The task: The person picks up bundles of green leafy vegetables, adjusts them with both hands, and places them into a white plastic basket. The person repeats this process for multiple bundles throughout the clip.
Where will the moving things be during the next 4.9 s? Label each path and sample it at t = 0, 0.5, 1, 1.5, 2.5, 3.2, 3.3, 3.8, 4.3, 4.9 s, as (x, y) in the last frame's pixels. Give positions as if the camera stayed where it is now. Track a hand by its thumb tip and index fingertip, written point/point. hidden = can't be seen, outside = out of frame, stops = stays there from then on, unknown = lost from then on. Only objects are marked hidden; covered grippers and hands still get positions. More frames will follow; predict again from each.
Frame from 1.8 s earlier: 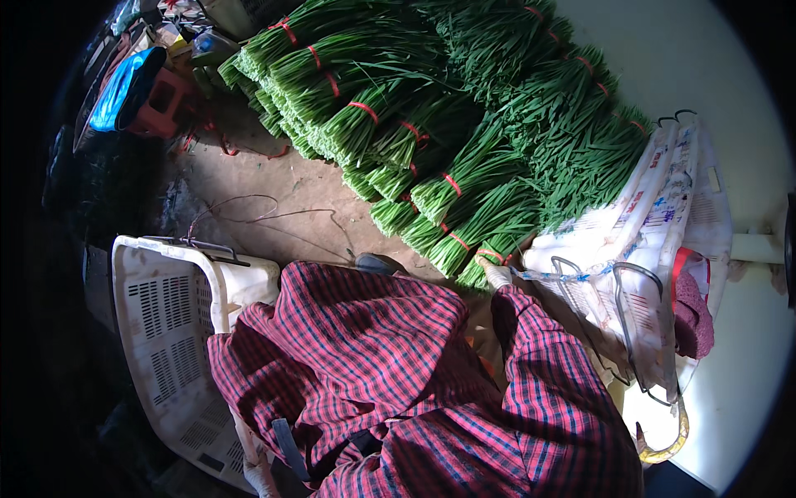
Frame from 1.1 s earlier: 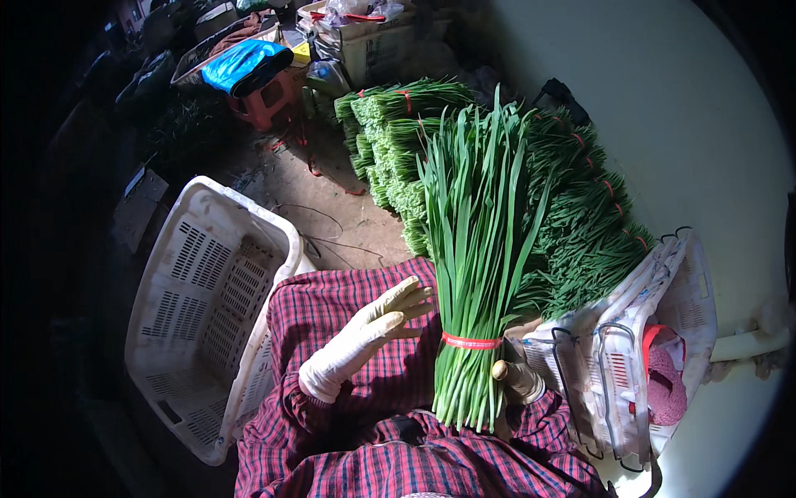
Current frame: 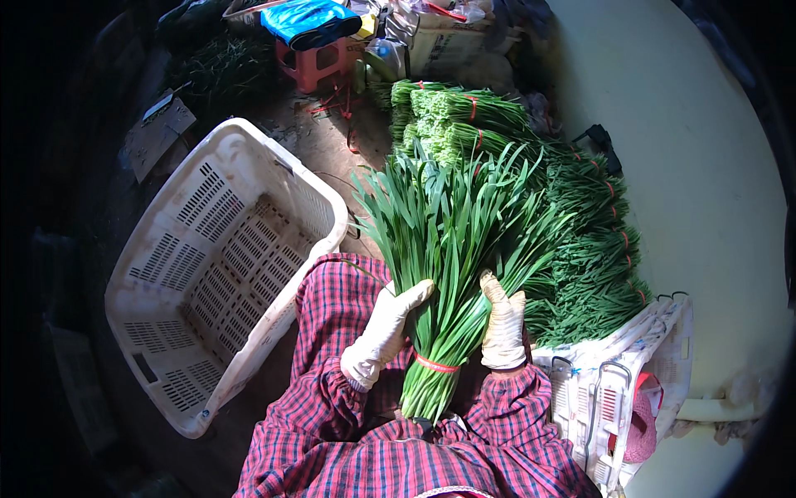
bundle of green chives with red tie: (450, 289) (451, 284) (450, 285) (448, 284) (435, 280) (431, 278) (431, 276) (423, 261) (178, 254) (303, 286)
left hand: (426, 286)/(431, 276) (427, 290)/(444, 281) (433, 287)/(432, 267) (434, 288)/(434, 270) (428, 282)/(426, 264) (411, 277)/(417, 264) (409, 277)/(419, 267) (317, 250)/(257, 181) (192, 284)/(152, 208) (327, 280)/(307, 265)
right hand: (486, 277)/(493, 266) (501, 268)/(479, 257) (485, 274)/(488, 269) (475, 274)/(477, 264) (443, 281)/(444, 261) (450, 348)/(477, 306) (417, 376)/(442, 330) (461, 340)/(437, 306) (387, 204)/(361, 203) (523, 295)/(514, 295)

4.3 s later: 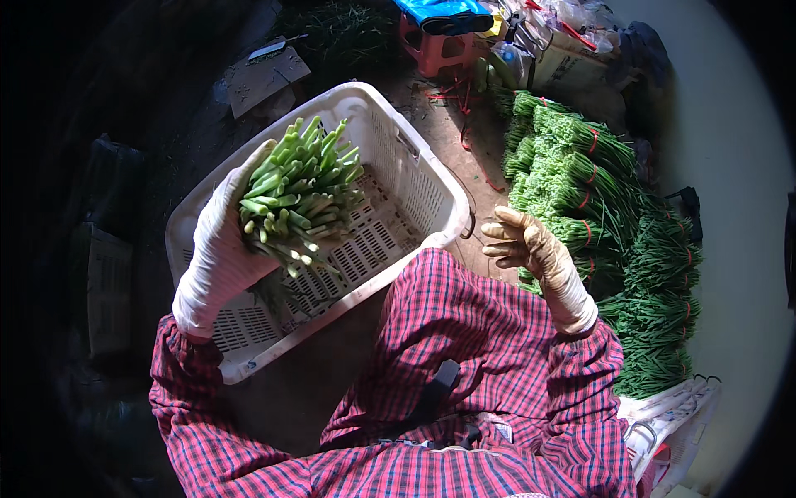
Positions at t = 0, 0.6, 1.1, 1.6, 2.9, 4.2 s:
bundle of green chives with red tie: (296, 205) (382, 270) hidden hidden (376, 262) (376, 262)
bundle of green chives with red tie: hidden hidden (559, 356) (568, 362) (532, 310) (537, 304)
left hand: (304, 242)/(281, 149) (411, 266)/(394, 246) (369, 271)/(358, 247) (290, 268)/(288, 252) (512, 303)/(513, 293) (530, 311)/(530, 305)
right hand: (536, 224)/(499, 211) (595, 337)/(585, 334) (539, 395)/(545, 398) (534, 368)/(547, 370) (566, 324)/(570, 311) (603, 227)/(596, 218)

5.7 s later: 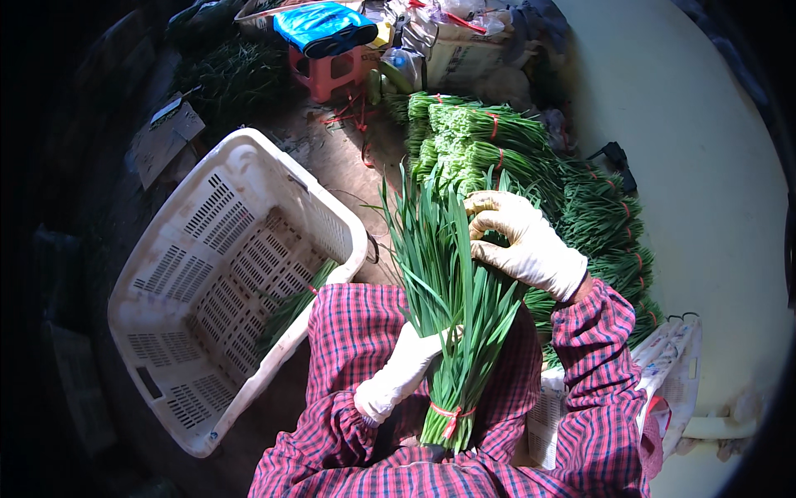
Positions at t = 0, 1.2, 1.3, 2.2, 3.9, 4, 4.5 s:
bundle of green chives with red tie: (459, 316) (468, 323) (468, 322) (467, 326) (498, 316) (499, 317) (474, 316)
left hand: (457, 332)/(455, 318) (450, 327)/(447, 309) (452, 329)/(451, 313) (455, 328)/(453, 317) (449, 355)/(445, 328) (442, 357)/(444, 342) (462, 323)/(457, 307)
right hand: (494, 224)/(480, 203) (523, 327)/(508, 312) (523, 328)/(514, 311) (525, 260)/(541, 226) (517, 339)/(506, 334) (524, 338)/(512, 333) (505, 325)/(491, 329)

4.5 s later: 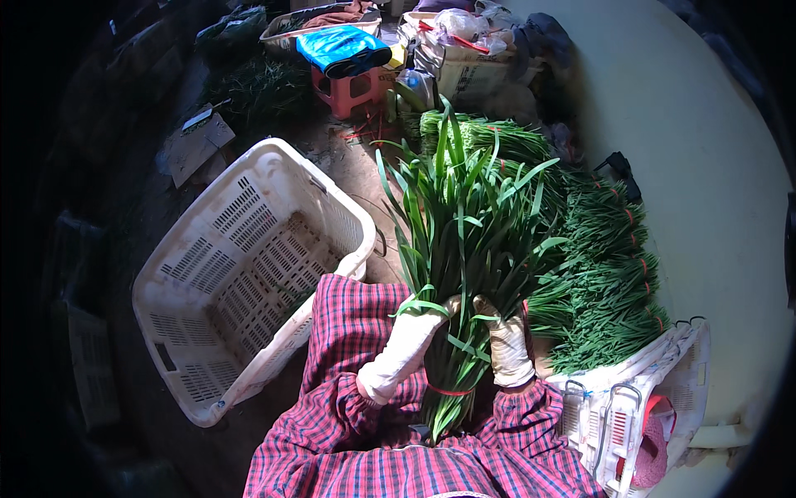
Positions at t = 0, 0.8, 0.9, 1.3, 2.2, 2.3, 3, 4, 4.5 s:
bundle of green chives with red tie: (463, 299) (458, 304) (458, 305) (457, 302) (450, 303) (450, 303) (450, 304) (445, 304) (442, 304)
left hand: (452, 304)/(449, 292) (441, 302)/(441, 287) (450, 309)/(448, 288) (445, 299)/(448, 289) (440, 299)/(446, 290) (441, 299)/(447, 290) (442, 299)/(447, 288) (427, 293)/(438, 287) (427, 297)/(438, 290)
right hand: (490, 307)/(479, 312) (483, 299)/(477, 325) (481, 299)/(475, 326) (508, 278)/(546, 259) (467, 275)/(467, 244) (468, 275)/(466, 247) (478, 254)/(477, 247) (470, 263)/(495, 220) (448, 265)/(445, 226)

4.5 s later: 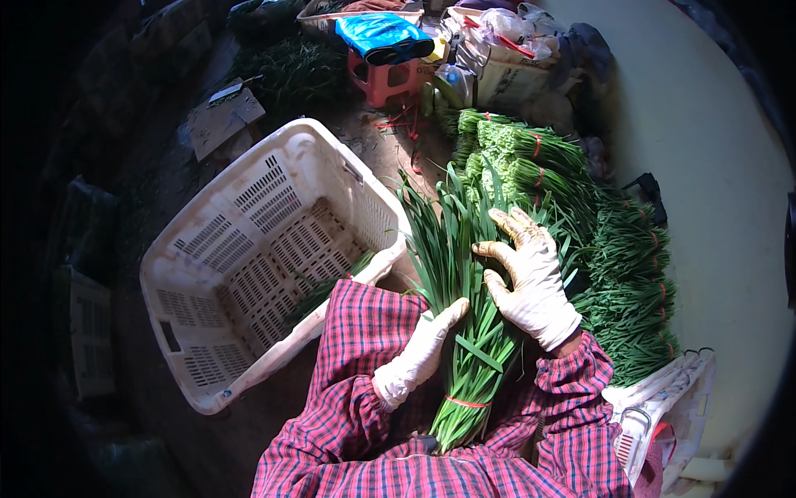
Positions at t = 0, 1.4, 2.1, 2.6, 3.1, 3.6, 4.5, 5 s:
bundle of green chives with red tie: (479, 314) (486, 320) (485, 320) (483, 318) (480, 316) (513, 313) (480, 256) (203, 163)
left hand: (463, 304)/(472, 297) (466, 309)/(475, 305) (465, 309)/(474, 307) (471, 317)/(469, 302) (456, 294)/(462, 286) (438, 254)/(415, 217) (492, 302)/(482, 242) (227, 189)/(217, 136)
right hand: (492, 275)/(494, 234) (528, 263)/(529, 230) (553, 231)/(554, 203) (500, 310)/(497, 315) (542, 309)/(546, 285) (558, 347)/(522, 340) (468, 326)/(510, 258) (479, 287)/(498, 249)

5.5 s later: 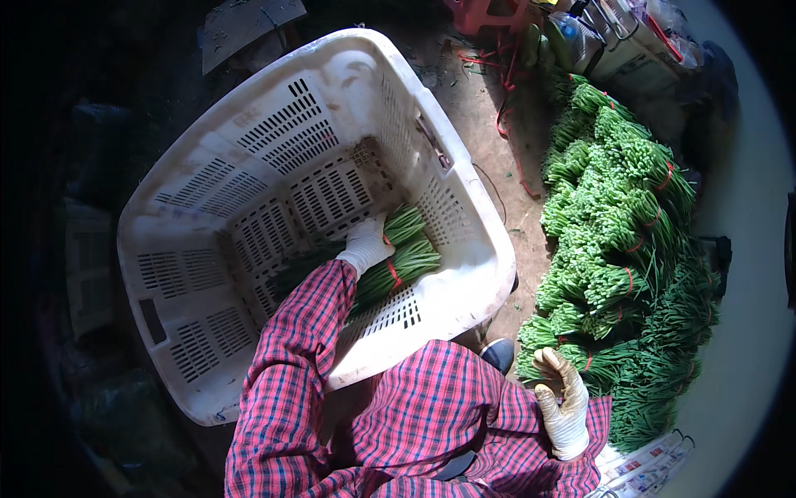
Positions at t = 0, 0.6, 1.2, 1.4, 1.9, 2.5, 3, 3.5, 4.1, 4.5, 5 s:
bundle of green chives with red tie: (358, 245) (349, 250) (312, 310) (312, 310) (312, 310) (315, 275) hidden hidden hidden hidden (298, 403)
bundle of green chives with red tie: hidden hidden hidden hidden hidden hidden (597, 362) (577, 352) (600, 373) (627, 416) (549, 388)
white plastic basket: (311, 224) (311, 224) (299, 227) (287, 247) (256, 290) (254, 272) stops
left hand: (388, 247)/(380, 211) (378, 260)/(361, 215) (175, 345)/(169, 336) (181, 374)/(176, 367) (223, 335)/(194, 307) (347, 280)/(334, 245) (282, 315)/(267, 288) (250, 356)/(237, 330) (247, 342)/(233, 302) (558, 472)/(574, 445) (545, 421)/(546, 400)
right hand: (533, 387)/(547, 354) (513, 378)/(519, 350) (502, 250)/(504, 230) (485, 253)/(486, 229) (450, 275)/(455, 237) (556, 328)/(556, 300) (582, 407)/(578, 397) (563, 335)/(557, 363) (583, 404)/(576, 390) outside/(564, 461) (581, 418)/(595, 394)

